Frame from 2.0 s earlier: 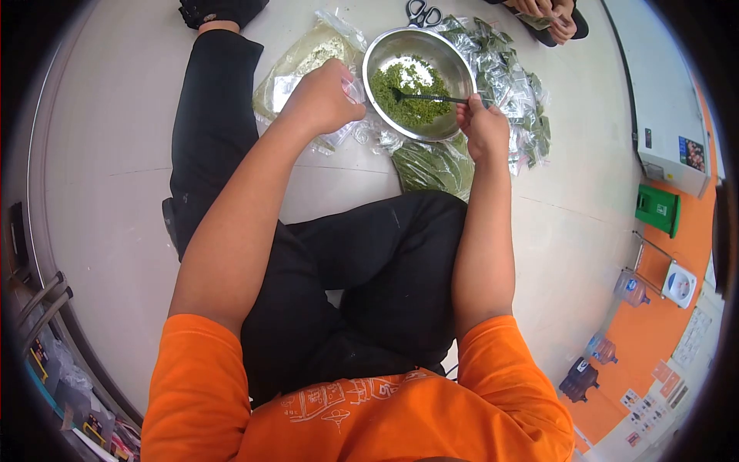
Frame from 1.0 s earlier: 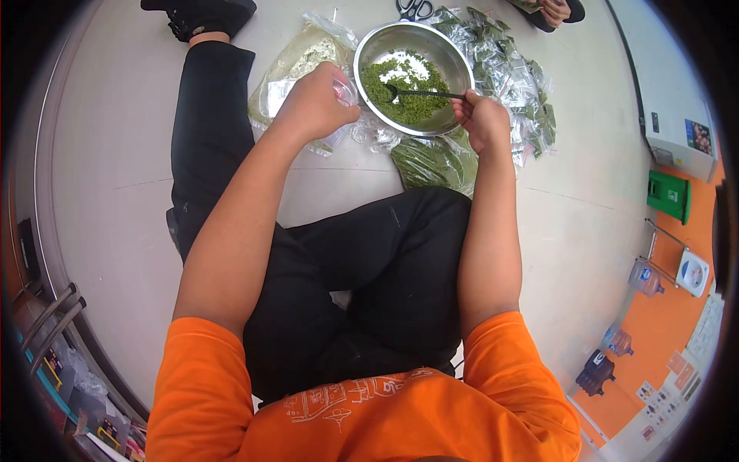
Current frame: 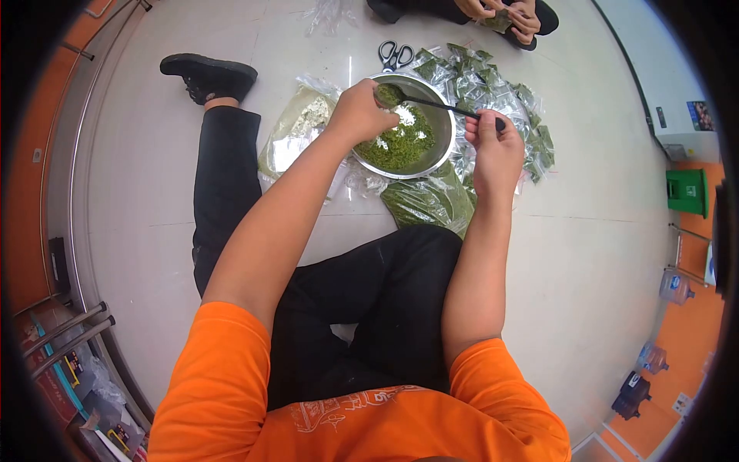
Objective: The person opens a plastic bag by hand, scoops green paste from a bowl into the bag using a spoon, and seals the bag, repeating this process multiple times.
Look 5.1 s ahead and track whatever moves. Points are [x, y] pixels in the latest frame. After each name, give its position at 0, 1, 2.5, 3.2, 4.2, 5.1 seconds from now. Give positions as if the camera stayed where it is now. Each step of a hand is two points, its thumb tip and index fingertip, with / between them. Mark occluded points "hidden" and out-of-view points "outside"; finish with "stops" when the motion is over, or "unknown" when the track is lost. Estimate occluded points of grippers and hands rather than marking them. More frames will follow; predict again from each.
black long-handled spoon: [439, 105] [454, 93] [418, 137] stops
small clear plastic bag: [383, 97] [379, 90] [512, 11] stops
small clear plastic bag: hidden hidden [306, 165] [313, 147] [314, 158] [319, 158]
left hand: [397, 118]/[377, 95] [394, 97]/[371, 79] [301, 150]/[303, 152] [313, 139]/[314, 138] [311, 149]/[312, 147] [316, 148]/[315, 143]
right hand: [486, 112]/[477, 112] [500, 111]/[493, 109] [303, 168]/[310, 151] [316, 152]/[321, 147] [313, 156]/[320, 153] [319, 161]/[321, 158]

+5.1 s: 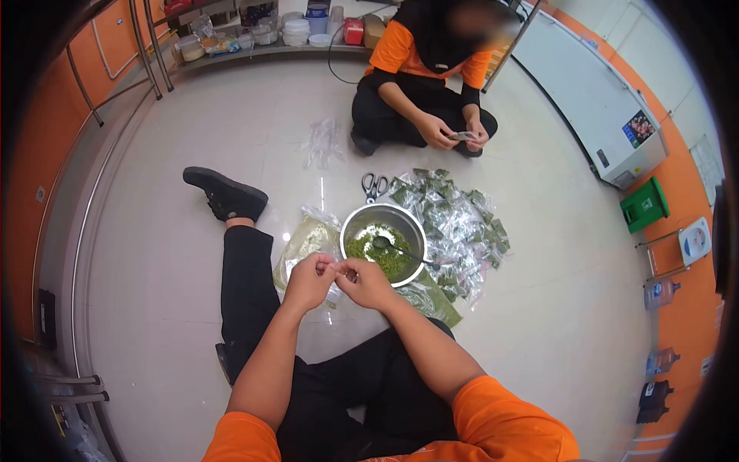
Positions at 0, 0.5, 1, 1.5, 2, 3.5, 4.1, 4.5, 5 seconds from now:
black long-handled spoon: [404, 253] [404, 253] [404, 253] hidden hidden [369, 261] [391, 262] [403, 254] [418, 245]
small clear plastic bag: [335, 274] [337, 273] [341, 273] [336, 266] [338, 255] [330, 265] [333, 272] [340, 268] [377, 242]
left hand: [333, 267]/[329, 263] [335, 270]/[330, 269] [344, 275]/[332, 276] [337, 270]/[326, 259] [326, 250]/[322, 247] [335, 275]/[327, 264] [340, 274]/[327, 263] [350, 269]/[337, 257] [378, 248]/[371, 230]
right hand: [337, 276]/[337, 274] [341, 274]/[342, 274] [344, 275]/[342, 264] [345, 255]/[349, 252] [353, 250]/[352, 249] [379, 270]/[378, 264] [408, 255]/[405, 269] [435, 255]/[424, 259] [460, 253]/[445, 255]

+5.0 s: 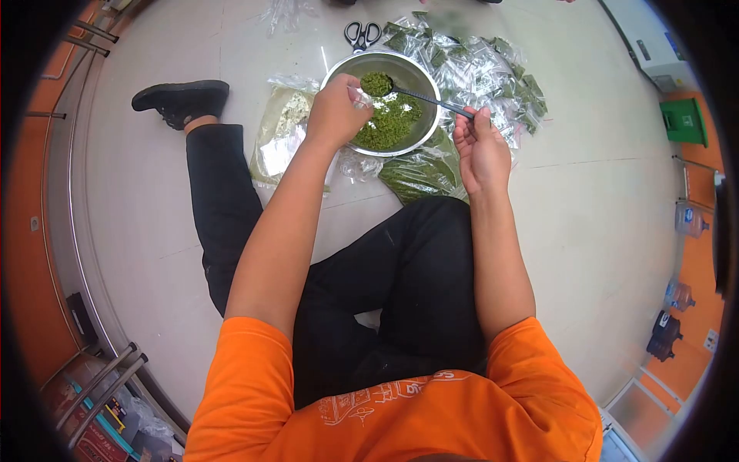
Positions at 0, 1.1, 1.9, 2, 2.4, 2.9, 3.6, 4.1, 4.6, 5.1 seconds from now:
black long-handled spoon: [425, 98] [422, 97] [425, 115] [421, 115] [419, 116] [403, 112] [415, 121] stops
small clear plastic bag: [360, 99] [368, 84] [358, 86] [337, 71] [297, 91] stops
left hand: [368, 107]/[354, 86] [388, 92]/[370, 73] [375, 80]/[359, 67] [354, 63]/[337, 54] [302, 95]/[271, 84] [291, 157]/[285, 150] [289, 162]/[287, 156] [274, 157]/[276, 160] [281, 141]/[279, 145] [274, 143]/[275, 145]
right hand: [486, 109]/[465, 112] [463, 115]/[456, 108] [457, 115]/[451, 115] [451, 120]/[447, 119] [444, 127]/[441, 123] [412, 108]/[425, 86] [322, 141]/[326, 125] [306, 154]/[309, 139] [278, 162]/[281, 140] [279, 150]/[281, 148]

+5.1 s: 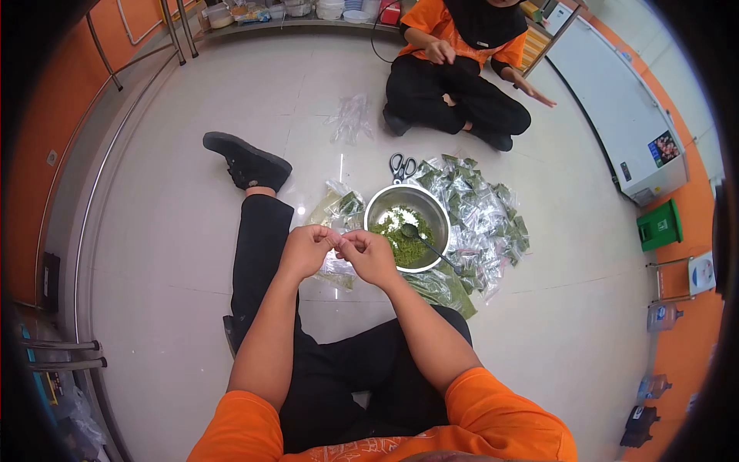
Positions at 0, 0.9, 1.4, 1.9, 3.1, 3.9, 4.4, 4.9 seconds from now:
black long-handled spoon: [432, 248] [432, 248] [432, 248] [432, 248] [432, 248] [420, 225] [421, 231] [423, 224]
small clear plastic bag: [339, 247] [350, 242] [351, 235] [347, 238] [359, 250] [360, 241] stops
left hand: [336, 237]/[334, 239] [346, 243]/[342, 239] [346, 246]/[339, 242] [343, 239]/[334, 226] [367, 263]/[360, 236] [371, 249]/[360, 238] stops
right hand: [340, 244]/[339, 243] [350, 245]/[350, 229] [361, 237]/[362, 226] [357, 239]/[356, 229] [362, 249]/[367, 245] [431, 238]/[435, 236] [441, 235]/[443, 237] [444, 235]/[447, 235]

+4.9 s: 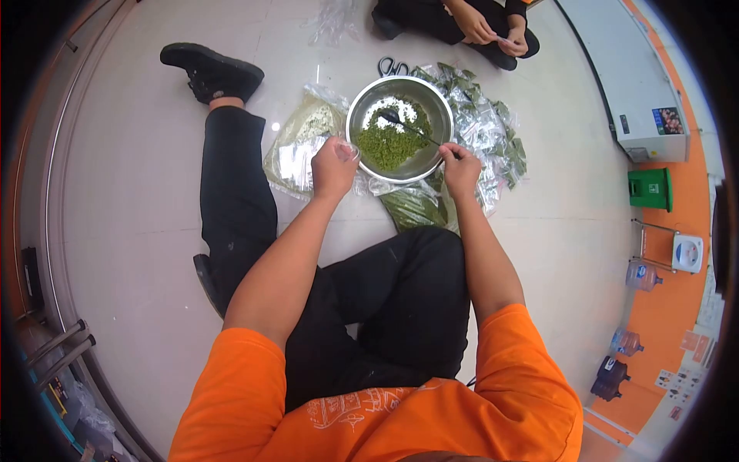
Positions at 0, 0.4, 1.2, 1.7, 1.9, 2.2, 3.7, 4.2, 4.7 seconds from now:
black long-handled spoon: [418, 133] [423, 133] [414, 135] [432, 138] [434, 144] [408, 164] [423, 150] [426, 151] [442, 143]
small clear plastic bag: [345, 152] [348, 150] [343, 149] [341, 145] [343, 144] [347, 143] [340, 142] [349, 141] [385, 134]
left hand: [356, 156]/[347, 146] [359, 155]/[348, 146] [351, 159]/[341, 152] [352, 155]/[338, 150] [356, 153]/[340, 149] [359, 153]/[345, 146] [353, 150]/[333, 134] [372, 146]/[349, 137] [387, 146]/[376, 128]
right hand: [443, 147]/[446, 148] [446, 151]/[447, 149] [438, 151]/[441, 149] [448, 142]/[453, 141] [436, 148]/[439, 145] [423, 158]/[422, 165] [455, 161]/[447, 161] [458, 162]/[450, 162] [479, 154]/[465, 155]

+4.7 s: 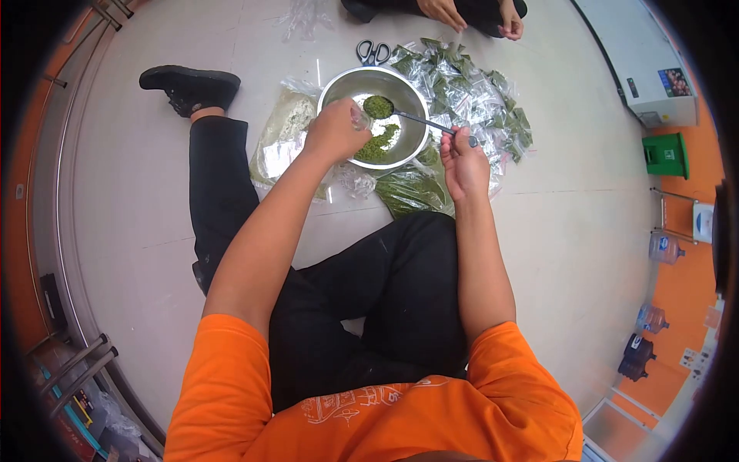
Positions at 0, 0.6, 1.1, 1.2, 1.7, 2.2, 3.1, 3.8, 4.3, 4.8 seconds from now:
black long-handled spoon: [420, 120] [433, 115] [442, 113] [436, 118] [415, 130] [404, 137] stops
small clear plastic bag: [360, 119] [371, 102] [363, 96] [342, 80] [301, 93] [308, 86] stops
small clear plastic bag: hidden hidden hidden hidden hidden hidden [287, 153] [303, 149] [302, 146] [304, 135]
left hand: [365, 132]/[352, 115] [389, 113]/[374, 100] [378, 99]/[362, 85] [360, 82]/[341, 71] [300, 103]/[270, 90] [299, 162]/[284, 153] [286, 142]/[270, 132] [296, 138]/[295, 136] [295, 139]/[293, 134] [301, 140]/[294, 135]
right hand: [466, 127]/[453, 129] [458, 134]/[456, 128] [477, 127]/[468, 124] [470, 130]/[463, 127] [446, 134]/[442, 135] [449, 134]/[466, 124] [294, 161]/[294, 156] [302, 149]/[307, 148] [303, 146]/[309, 147] [306, 146]/[313, 150]

